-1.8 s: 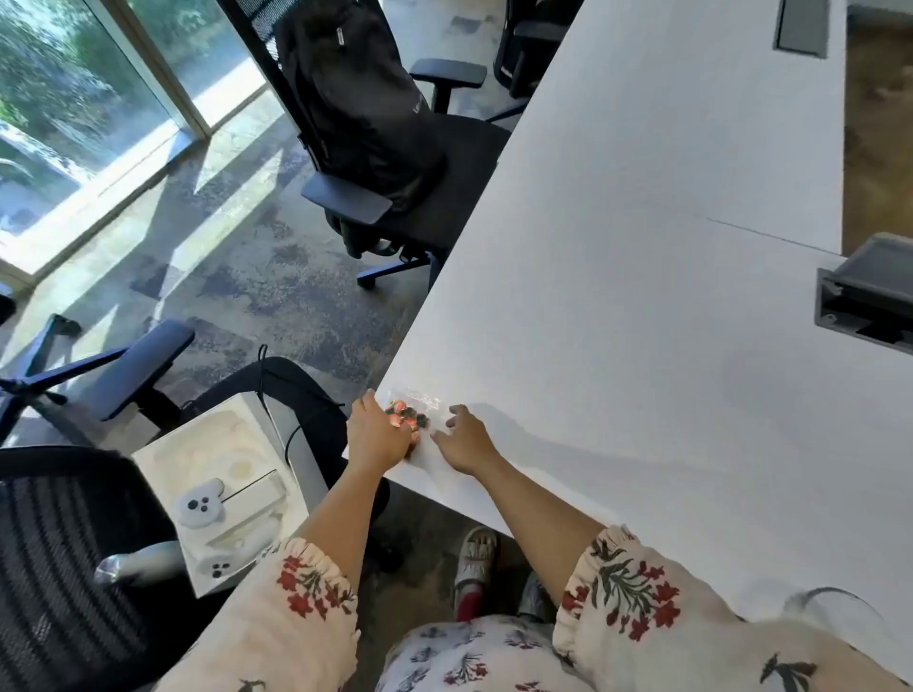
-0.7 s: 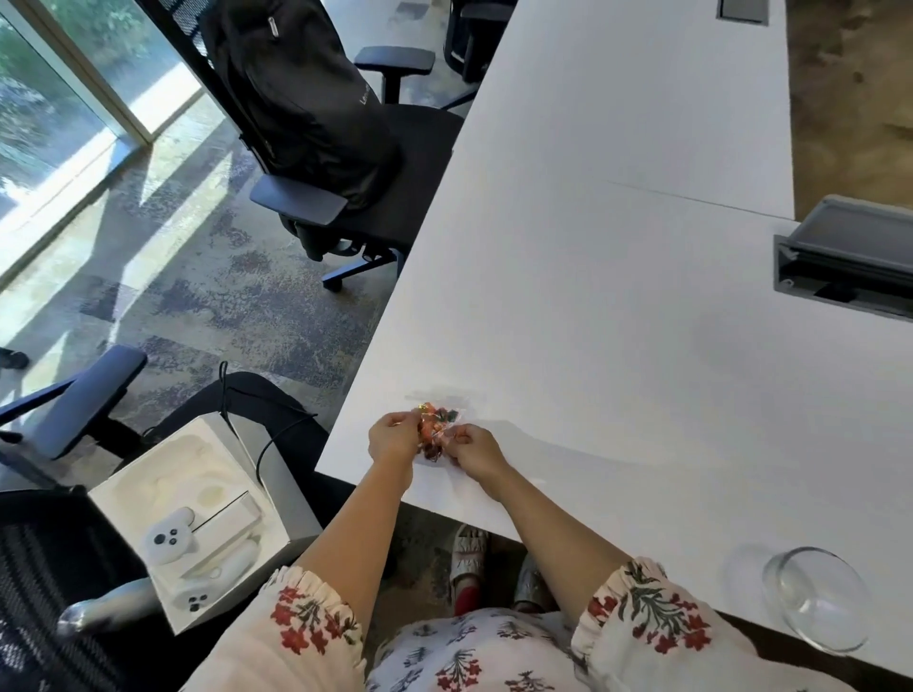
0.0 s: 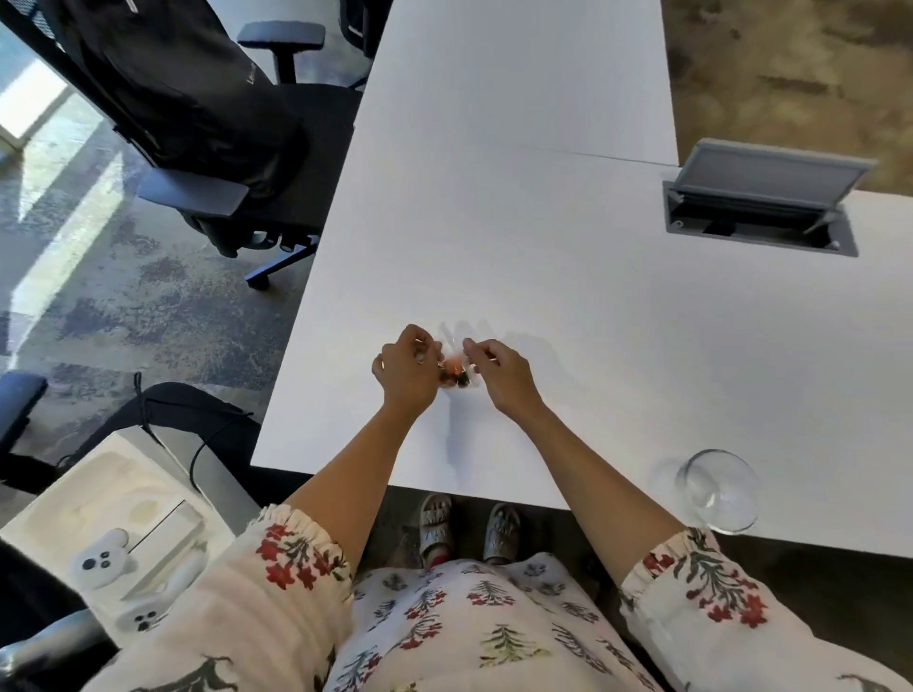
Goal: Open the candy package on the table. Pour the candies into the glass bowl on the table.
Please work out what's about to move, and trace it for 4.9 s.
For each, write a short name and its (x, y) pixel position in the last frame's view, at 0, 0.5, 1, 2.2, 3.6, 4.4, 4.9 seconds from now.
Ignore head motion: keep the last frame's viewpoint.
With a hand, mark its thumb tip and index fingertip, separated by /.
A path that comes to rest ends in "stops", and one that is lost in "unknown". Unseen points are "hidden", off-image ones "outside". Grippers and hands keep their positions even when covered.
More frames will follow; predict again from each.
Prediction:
clear plastic candy bag: (454, 362) (475, 361) (494, 351) (523, 338) (531, 361) (574, 369) (653, 391)
orange and gold wrapped candies: (454, 371) (473, 371) hidden hidden (530, 364) (573, 368) (653, 407)
left hand: (429, 344)/(430, 349) (454, 347)/(456, 349) (487, 341)/(494, 353) (519, 355)/(525, 351) (515, 351)/(517, 359) (566, 346)/(551, 354) (644, 376)/(633, 377)
right hand: (468, 346)/(465, 363) (490, 358)/(484, 363) (500, 348)/(495, 353) (536, 344)/(531, 353) (562, 350)/(558, 353) (606, 347)/(559, 363) (645, 391)/(614, 394)

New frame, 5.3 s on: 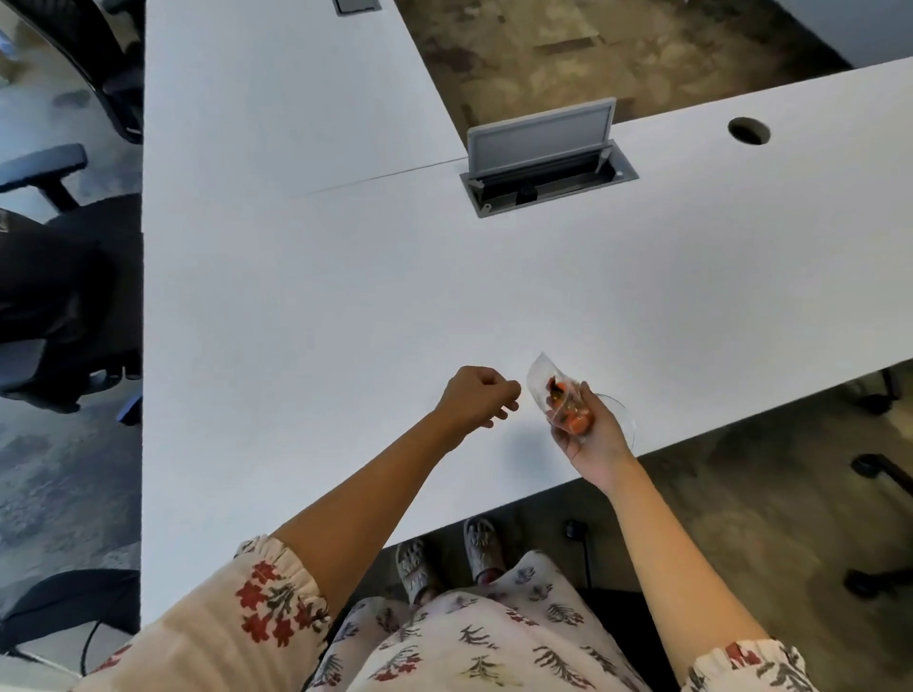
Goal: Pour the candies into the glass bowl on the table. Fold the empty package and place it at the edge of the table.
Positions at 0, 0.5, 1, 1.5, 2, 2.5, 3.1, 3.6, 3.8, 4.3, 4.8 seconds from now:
clear plastic candy bag: (559, 395) (637, 429) (640, 428) (644, 425) (645, 395) (512, 374) (394, 376) (337, 411) (299, 445) (215, 515) (192, 503)
orange and gold wrapped candies: (566, 407) (637, 435) (611, 428) (592, 434) stops
left hand: (516, 395)/(514, 406) (563, 478)/(573, 425) (549, 498)/(572, 437) (554, 492)/(574, 434) (556, 442)/(552, 410) (488, 391)/(475, 381) (356, 383)/(358, 386) (312, 431)/(307, 426) (263, 472)/(261, 465) (178, 539)/(171, 541) (224, 498)/(197, 491)
right hand: (581, 386)/(564, 392) (647, 414)/(635, 416) (638, 414)/(637, 420) (651, 413)/(639, 420) (651, 391)/(645, 386) (516, 379)/(522, 368) (425, 393)/(429, 384) (361, 431)/(377, 413) (372, 435)/(381, 421) (382, 442)/(384, 434) (409, 420)/(408, 423)

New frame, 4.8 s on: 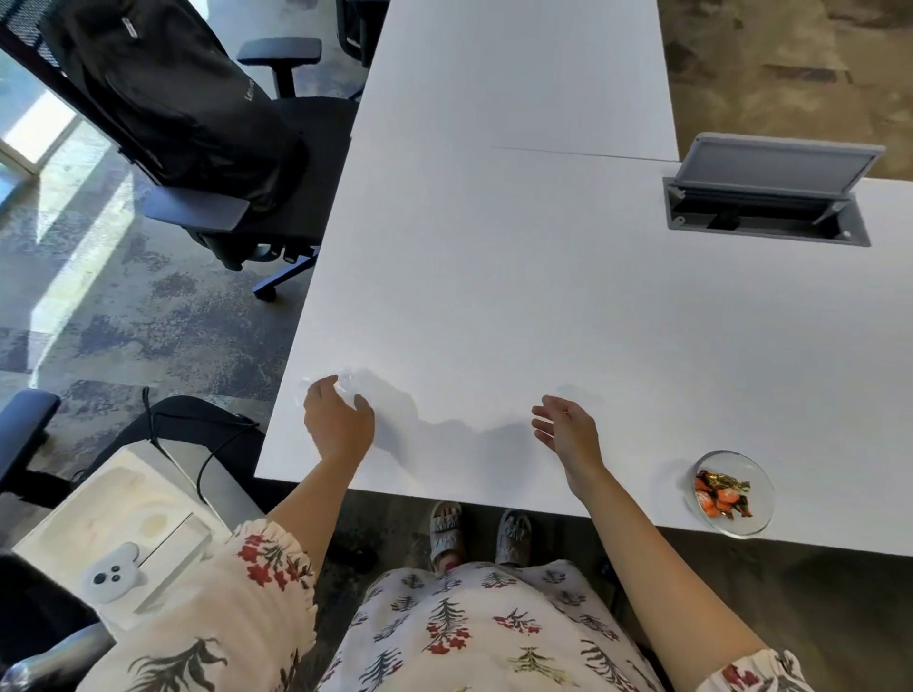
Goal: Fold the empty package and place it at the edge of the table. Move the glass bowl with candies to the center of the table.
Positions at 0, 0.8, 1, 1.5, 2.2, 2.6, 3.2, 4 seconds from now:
orange and gold wrapped candies: (722, 495) (722, 495) (722, 495) (731, 496) (726, 478) (665, 410) (535, 324) (508, 270)
small glass bowl: (730, 494) (730, 494) (730, 494) (736, 496) (731, 473) (669, 404) (537, 317) (509, 262)
left hand: (360, 396)/(339, 379) (625, 402)/(616, 382) (674, 410)/(676, 415) (693, 414)/(723, 452) (688, 398)/(724, 434) (632, 352)/(652, 366) (493, 283)/(519, 291) (463, 231)/(494, 242)
right hand: (549, 400)/(543, 402) (794, 476)/(748, 452) (854, 519)/(797, 482) (816, 536)/(762, 490) (775, 493)/(749, 465) (686, 392)/(669, 385) (560, 305)/(549, 300) (538, 258)/(520, 251)

